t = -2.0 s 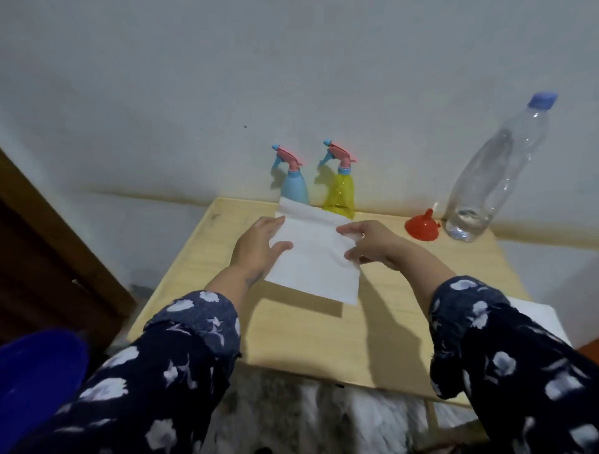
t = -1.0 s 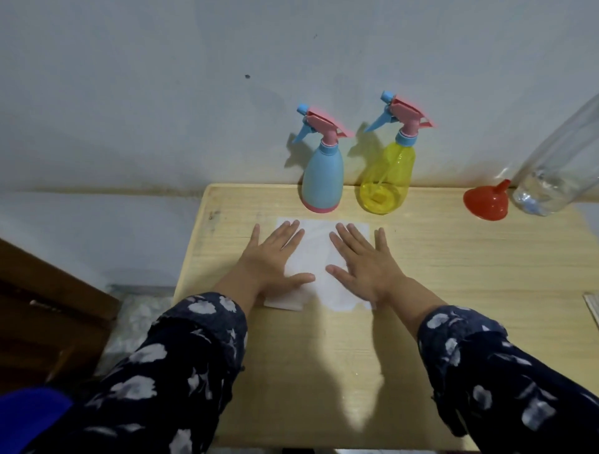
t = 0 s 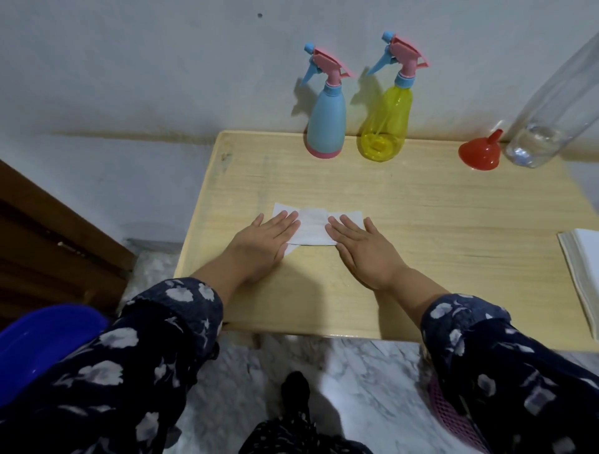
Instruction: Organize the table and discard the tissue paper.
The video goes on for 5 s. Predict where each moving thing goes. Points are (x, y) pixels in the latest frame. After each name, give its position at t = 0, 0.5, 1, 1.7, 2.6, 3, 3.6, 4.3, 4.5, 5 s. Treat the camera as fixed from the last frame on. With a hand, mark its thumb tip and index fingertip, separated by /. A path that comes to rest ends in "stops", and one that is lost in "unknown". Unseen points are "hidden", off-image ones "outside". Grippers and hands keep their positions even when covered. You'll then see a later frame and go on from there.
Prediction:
white tissue paper: (316, 227) (322, 281) (322, 272) (319, 296) (366, 241) (385, 174) (383, 177) (389, 190) (391, 196) (402, 240)
left hand: (280, 244)/(287, 230) (289, 306)/(297, 274) (297, 287)/(304, 258) (287, 312)/(295, 282) (336, 264)/(336, 222) (368, 191)/(361, 163) (357, 187)/(360, 173) (374, 200)/(379, 182) (373, 204)/(379, 188) (388, 255)/(389, 230)
right hand: (341, 243)/(328, 226) (347, 313)/(334, 276) (348, 286)/(335, 262) (360, 316)/(347, 290) (417, 261)/(399, 238) (419, 183)/(407, 173) (414, 185)/(400, 175) (411, 200)/(395, 186) (413, 208)/(398, 192) (427, 255)/(411, 235)

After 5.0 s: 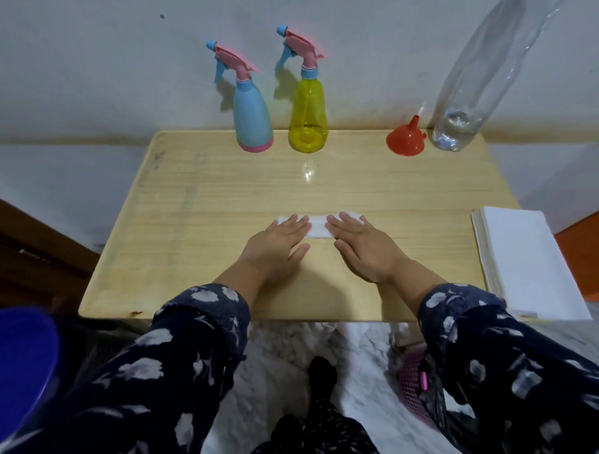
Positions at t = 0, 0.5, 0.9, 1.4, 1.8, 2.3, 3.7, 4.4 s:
white tissue paper: (318, 227) (320, 281) (320, 285) (348, 280) (392, 183) (386, 157) (404, 320) (574, 378)
left hand: (304, 241)/(308, 218) (310, 297)/(312, 263) (287, 288)/(299, 267) (311, 274)/(323, 259) (352, 192)/(362, 176) (365, 174)/(356, 155) (342, 322)/(372, 296) (499, 353)/(511, 340)
right hand: (339, 239)/(329, 221) (343, 289)/(332, 267) (363, 290)/(347, 269) (406, 292)/(379, 266) (437, 202)/(414, 181) (403, 176)/(396, 159) (448, 329)/(419, 300) (581, 376)/(572, 366)

